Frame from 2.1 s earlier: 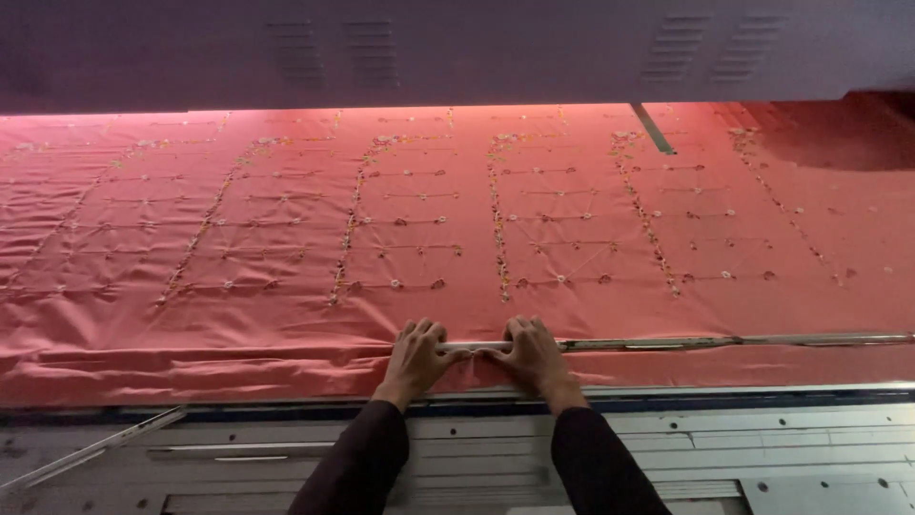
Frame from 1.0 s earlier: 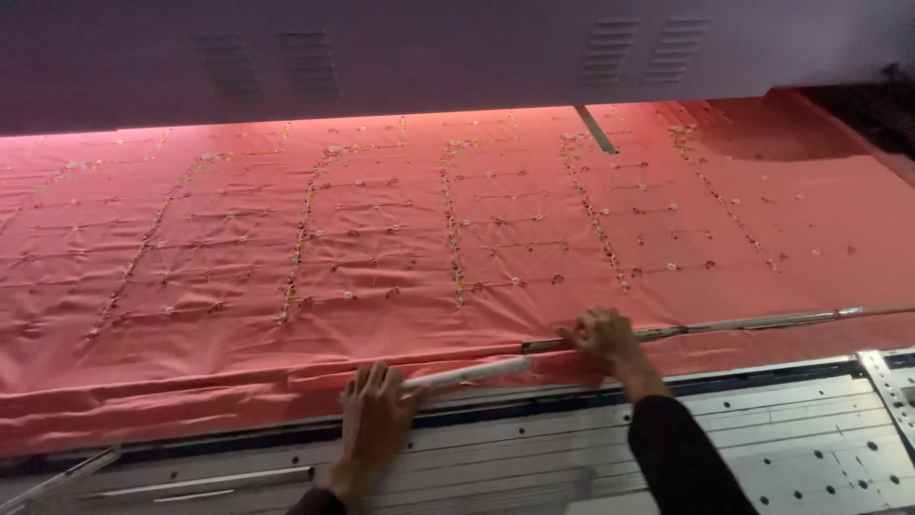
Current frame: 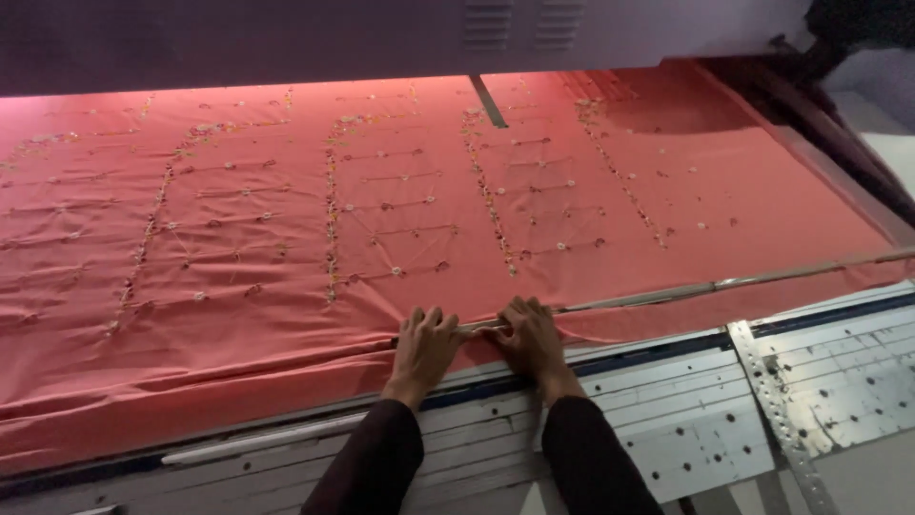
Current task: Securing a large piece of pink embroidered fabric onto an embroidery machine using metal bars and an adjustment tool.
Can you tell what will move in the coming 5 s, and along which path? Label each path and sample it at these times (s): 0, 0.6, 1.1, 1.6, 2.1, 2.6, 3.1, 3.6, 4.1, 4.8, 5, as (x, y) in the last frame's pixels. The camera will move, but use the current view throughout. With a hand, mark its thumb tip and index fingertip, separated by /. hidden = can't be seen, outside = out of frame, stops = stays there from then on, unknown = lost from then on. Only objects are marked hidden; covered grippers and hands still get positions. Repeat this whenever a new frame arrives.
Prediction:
worn metal clamp bar: (475, 329) (459, 320) (508, 366) (514, 395) (505, 397) stops
pale metal clamp bar: (636, 299) (636, 299) (636, 299) (636, 299) (620, 292) (612, 295) (622, 291) stops
left hand: (466, 339)/(450, 329) (432, 322)/(421, 330) (471, 378)/(437, 375) (517, 394)/(495, 382) (573, 302)/(562, 297) (582, 303)/(561, 297) (572, 304)/(543, 294) (560, 301)/(532, 297) (564, 305)/(537, 299) (567, 304)/(536, 297) (560, 304)/(540, 299)
right hand: (487, 337)/(501, 325) (448, 299)/(466, 316) (582, 291)/(596, 292) (591, 298)/(608, 284) (583, 303)/(594, 284) (587, 305)/(590, 287) (574, 300)/(577, 287) (573, 301)/(589, 290) stops

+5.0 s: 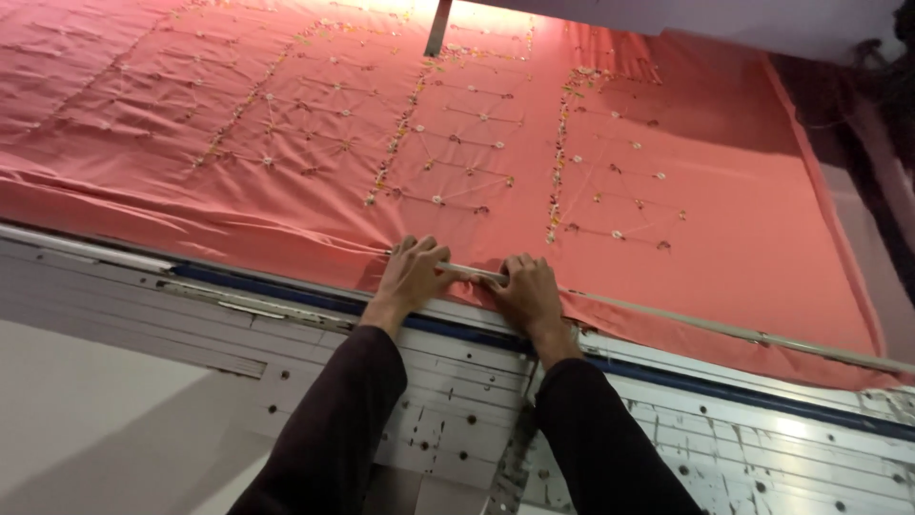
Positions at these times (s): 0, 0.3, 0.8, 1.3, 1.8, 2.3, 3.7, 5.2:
pale metal clamp bar: (475, 273) (474, 274) (471, 277) (474, 354) (446, 343) stops
cream clamp bar: (663, 313) (663, 313) (663, 313) (663, 313) (663, 313) (653, 313) (667, 332) (661, 423)
cream clamp bar: (839, 355) (839, 355) (839, 355) (839, 355) (839, 355) (839, 355) (839, 355) (779, 335)
left hand: (458, 275)/(443, 263) (465, 266)/(445, 269) (471, 289)/(435, 279) (467, 341)/(447, 312) (596, 347)/(593, 334) (599, 305)/(583, 311) (580, 324)/(581, 308) (716, 325)/(696, 326)
right hand: (478, 278)/(503, 277) (498, 272)/(509, 281) (507, 261)/(529, 291) (599, 299)/(606, 289) (601, 297)/(600, 295) (582, 304)/(585, 298) (595, 335)/(604, 319) (723, 310)/(735, 332)

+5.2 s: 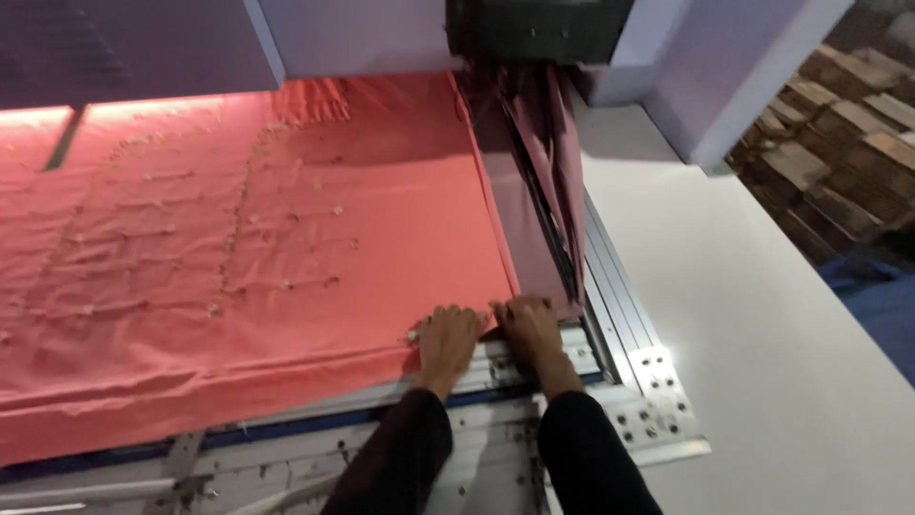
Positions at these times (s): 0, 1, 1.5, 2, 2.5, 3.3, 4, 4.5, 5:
cream clamp bar: (489, 326) (499, 435) (483, 425) hidden hidden hidden hidden hidden hidden
black clamp bar: (558, 250) (558, 250) (558, 250) (558, 250) (545, 244) (520, 223) (511, 191) (517, 177) (505, 183)
black clamp bar: (523, 164) (523, 164) (523, 164) (523, 164) (523, 164) (523, 164) (500, 146) (509, 139) (502, 138)
pink embroidered fabric: (257, 257) (257, 257) (257, 257) (257, 257) (257, 257) (307, 248) (303, 234) (336, 219) (335, 220)
left hand: (479, 322)/(467, 329) (494, 437)/(466, 389) (481, 422)/(442, 402) (515, 287)/(508, 293) (517, 269)/(508, 267) (494, 230)/(492, 250) (489, 173)/(477, 184) stops
right hand: (485, 306)/(507, 320) (505, 355)/(524, 308) (541, 355)/(555, 328) (518, 252)/(540, 261) (535, 225)/(551, 205) (551, 205)/(584, 176) (494, 182)/(501, 188) (519, 157)/(521, 181) (523, 163)/(523, 184)

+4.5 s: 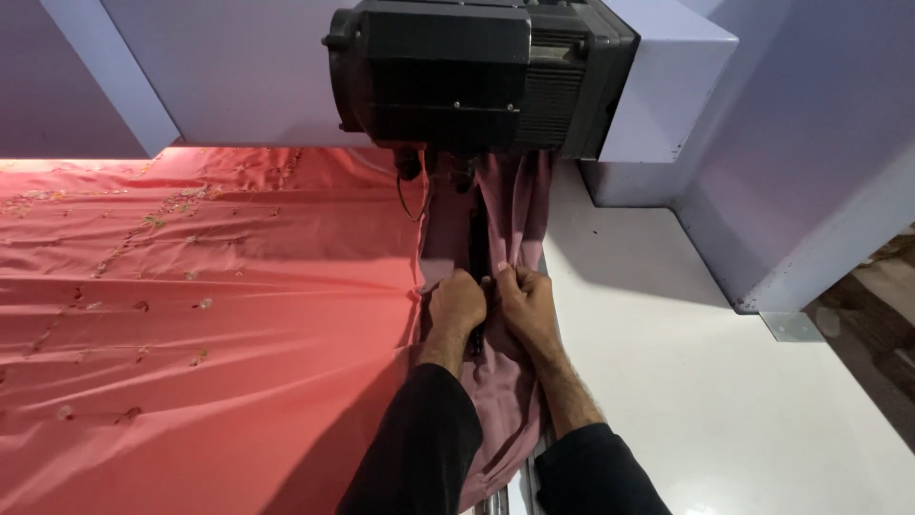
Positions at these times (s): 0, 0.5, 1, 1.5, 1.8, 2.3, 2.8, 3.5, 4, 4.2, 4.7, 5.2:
black clamp bar: (476, 303) (471, 301) (448, 282) (512, 312) (559, 359) (714, 417) (751, 467) hidden hidden hidden hidden hidden
black clamp bar: (478, 246) (478, 239) (460, 239) (559, 312) (576, 337) (744, 425) (795, 488) hidden hidden hidden hidden hidden
pink embroidered fabric: (222, 329) (219, 331) (206, 335) (179, 330) (179, 330) (154, 357) (109, 198) stops
left hand: (473, 281)/(464, 285) (481, 276)/(467, 288) (450, 282)/(440, 294) (511, 327)/(507, 344) (545, 323)/(531, 343) (487, 430)/(478, 442) outside/(247, 475) unknown
right hand: (499, 267)/(498, 299) (509, 272)/(506, 299) (491, 281)/(495, 303) (555, 308)/(514, 327) (547, 337)/(516, 352) (704, 453)/(737, 466) outside/(349, 460) unknown

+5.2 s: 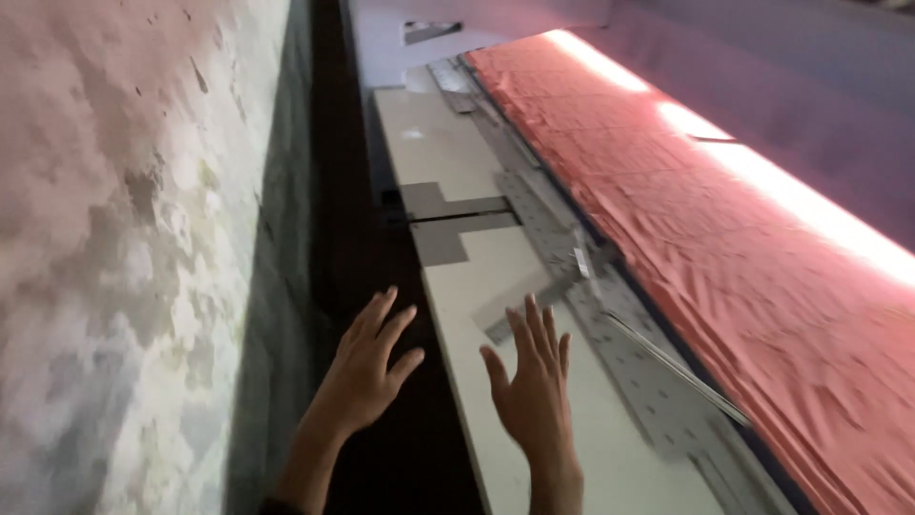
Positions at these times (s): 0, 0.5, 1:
left hand: (419, 356)/(414, 309) (351, 186)/(337, 157) (318, 89)/(307, 70)
right hand: (486, 350)/(510, 308) (386, 189)/(394, 169) (336, 96)/(338, 77)

